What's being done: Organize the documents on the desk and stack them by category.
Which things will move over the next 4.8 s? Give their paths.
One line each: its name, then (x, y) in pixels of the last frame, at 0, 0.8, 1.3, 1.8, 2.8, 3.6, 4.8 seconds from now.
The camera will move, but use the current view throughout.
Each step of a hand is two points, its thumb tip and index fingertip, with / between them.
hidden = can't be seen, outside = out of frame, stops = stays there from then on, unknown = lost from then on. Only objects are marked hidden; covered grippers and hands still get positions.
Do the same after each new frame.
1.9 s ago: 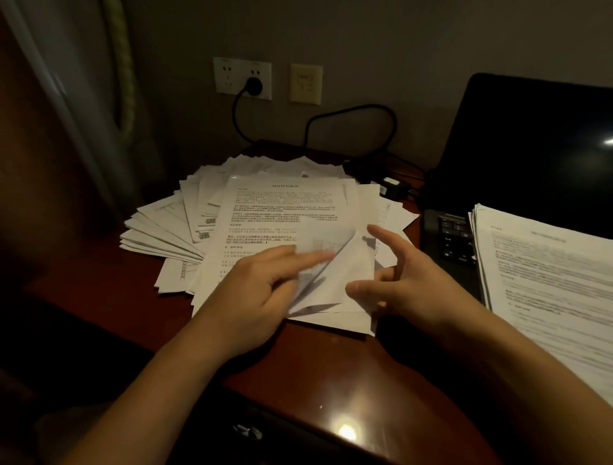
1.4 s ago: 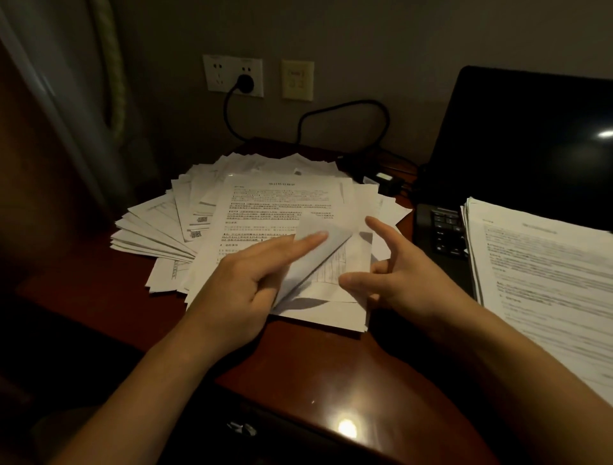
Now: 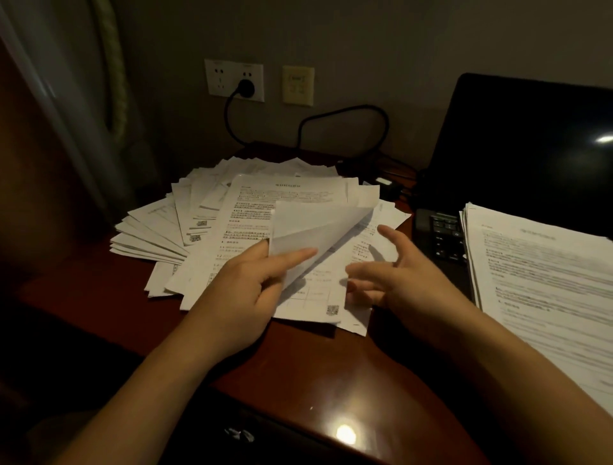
bundle of printed contract pages: (283, 240) (292, 241) (298, 243) (300, 243) (326, 209) (360, 180) (555, 291)
left hand: (283, 268)/(318, 241) (323, 306)/(311, 232) (289, 264)/(298, 204) (289, 267)/(271, 191) (259, 223)/(241, 174) (273, 195)/(270, 160) (479, 259)/(497, 216)
right hand: (343, 275)/(370, 218) (345, 262)/(377, 196) (364, 244)/(390, 189) (381, 238)/(393, 193) (390, 223)/(388, 212) (393, 224)/(397, 195) outside

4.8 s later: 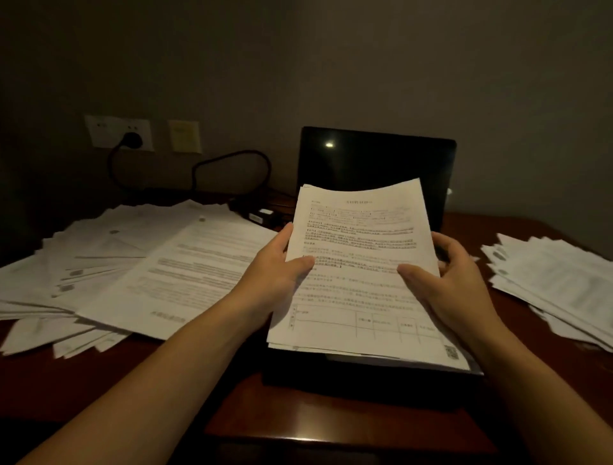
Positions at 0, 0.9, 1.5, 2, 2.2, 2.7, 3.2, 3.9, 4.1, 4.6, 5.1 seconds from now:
bundle of printed contract pages: (362, 273) (382, 287) (371, 279) stops
sheaf of printed forms with QR codes: (177, 273) (177, 273) (177, 273) (194, 284) (190, 282) (187, 297) (158, 298) (141, 296) (167, 307) (170, 297) (169, 295)
left hand: (313, 260)/(320, 227) (360, 285)/(350, 255) (338, 271)/(327, 238) (182, 284)/(173, 257) (177, 286)/(164, 265) (174, 261)/(167, 243) (170, 260)/(165, 239) (145, 266)/(152, 242) (153, 273)/(166, 249) (159, 280)/(173, 249) (157, 277)/(168, 246)
right hand: (402, 265)/(420, 233) (419, 282)/(428, 280) (351, 259)/(362, 244) (208, 279)/(217, 266) (202, 275)/(213, 255) (196, 275)/(216, 283) (190, 238)/(198, 238) (174, 219)/(183, 212) (175, 225)/(191, 204) (173, 225)/(174, 195) (163, 228)/(169, 205)

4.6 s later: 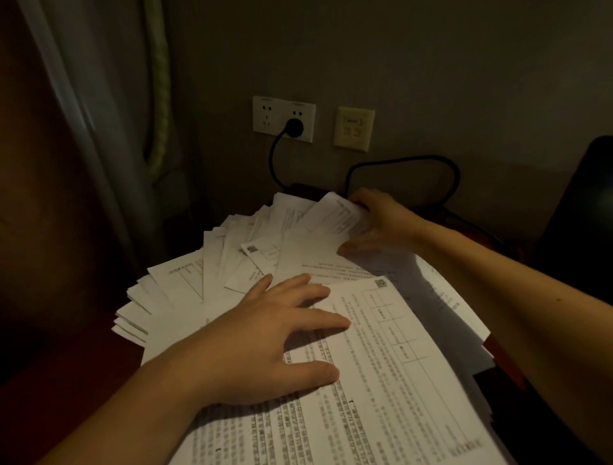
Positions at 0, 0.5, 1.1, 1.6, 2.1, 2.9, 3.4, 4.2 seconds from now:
sheaf of printed forms with QR codes: (335, 369) (334, 366) (305, 326) (316, 319) (363, 392) (397, 419) (432, 354) (401, 339)
left hand: (347, 370)/(361, 310) (345, 363)/(355, 303) (337, 345)/(327, 319) (298, 293)/(255, 225) (350, 314)/(328, 318) (462, 410)/(409, 318) (328, 287)/(283, 225) (311, 254)/(318, 241)
right hand: (339, 249)/(344, 207) (327, 252)/(333, 219) (352, 204)/(350, 199) (439, 217)/(437, 213) (533, 320)/(533, 320) (519, 359)/(516, 350) (551, 348)/(555, 336) (557, 334)/(547, 327)

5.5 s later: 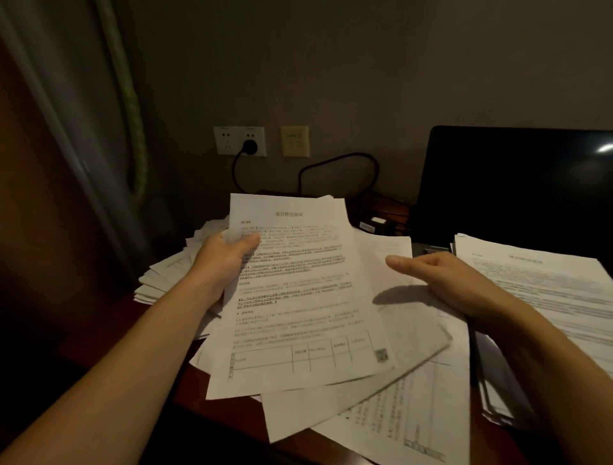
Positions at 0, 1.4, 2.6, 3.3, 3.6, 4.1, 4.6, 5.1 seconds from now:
sheaf of printed forms with QR codes: (306, 302) (338, 282) (344, 236) (366, 188) (362, 212) (446, 262) (576, 330) (563, 342)
left hand: (259, 232)/(261, 229) (252, 235)/(255, 242) (293, 253)/(298, 239) (332, 186)/(332, 180) (332, 242)/(327, 233) (392, 245)/(363, 189) (499, 296)/(468, 231) (503, 315)/(492, 300)
right hand: (385, 259)/(384, 287) (414, 238)/(399, 243) (391, 237)/(395, 231) (406, 189)/(410, 175) (399, 244)/(403, 227) (489, 280)/(502, 242) outside outside

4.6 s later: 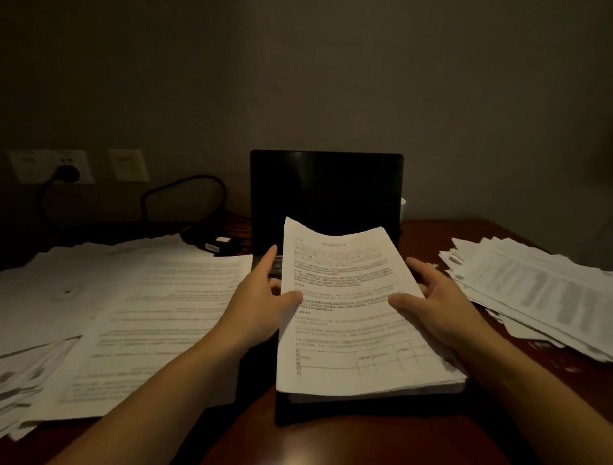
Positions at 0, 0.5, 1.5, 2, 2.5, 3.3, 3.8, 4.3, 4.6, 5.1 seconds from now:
sheaf of printed forms with QR codes: (352, 305) (352, 317) (258, 303) stops
single printed text sheet: (148, 326) (148, 326) (189, 327) (198, 317) (215, 343) (116, 289) (102, 321) (102, 326) (88, 327) (88, 340)
bunch of stamped papers: (67, 288) (67, 288) (67, 288) (67, 288) (67, 288) (67, 288) (67, 288) (181, 282) (170, 293) (183, 311)
left hand: (301, 291)/(276, 240) (306, 307)/(304, 295) (128, 354)/(138, 325) (123, 342)/(136, 330) (227, 282)/(256, 242) outside (113, 315)/(105, 289) (105, 320)/(104, 292) (95, 323)/(100, 300) (92, 341)/(99, 312)
right hand: (390, 298)/(395, 258) (386, 307)/(389, 293) (205, 330)/(211, 317) (226, 347)/(212, 302) (247, 305)/(278, 236) (194, 291)/(190, 289) (195, 283)/(206, 278) (188, 279)/(211, 255) (166, 311)/(190, 268) (174, 309)/(197, 260)

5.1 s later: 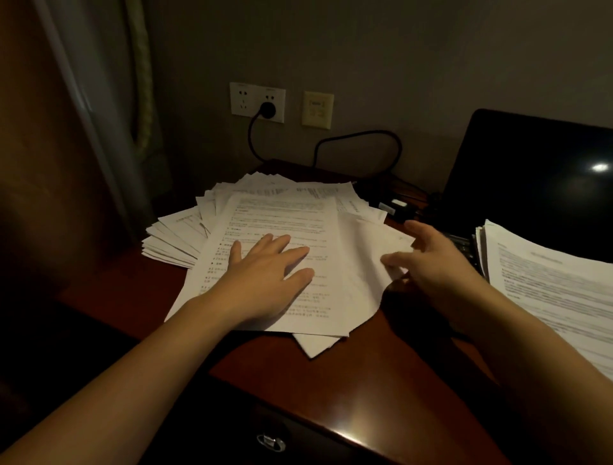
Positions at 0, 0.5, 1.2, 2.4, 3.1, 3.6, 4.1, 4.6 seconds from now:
single printed text sheet: (273, 259) (291, 274) (292, 270) (313, 257) (317, 258) (312, 255) stops
bunch of stamped papers: (366, 264) (392, 302) (381, 315) (396, 294) (377, 312) (380, 309) (375, 316) (382, 314)
left hand: (311, 265)/(308, 240) (348, 314)/(335, 262) (355, 334)/(353, 265) (381, 352)/(372, 254) (320, 275)/(336, 219) (358, 341)/(352, 252) (339, 318)/(349, 247) (355, 335)/(367, 268)
right hand: (380, 262)/(401, 219) (370, 299)/(364, 290) (362, 307)/(367, 283) (386, 305)/(372, 290) (380, 323)/(367, 293) (361, 303)/(372, 272) (362, 298)/(366, 269) (359, 300)/(383, 271)

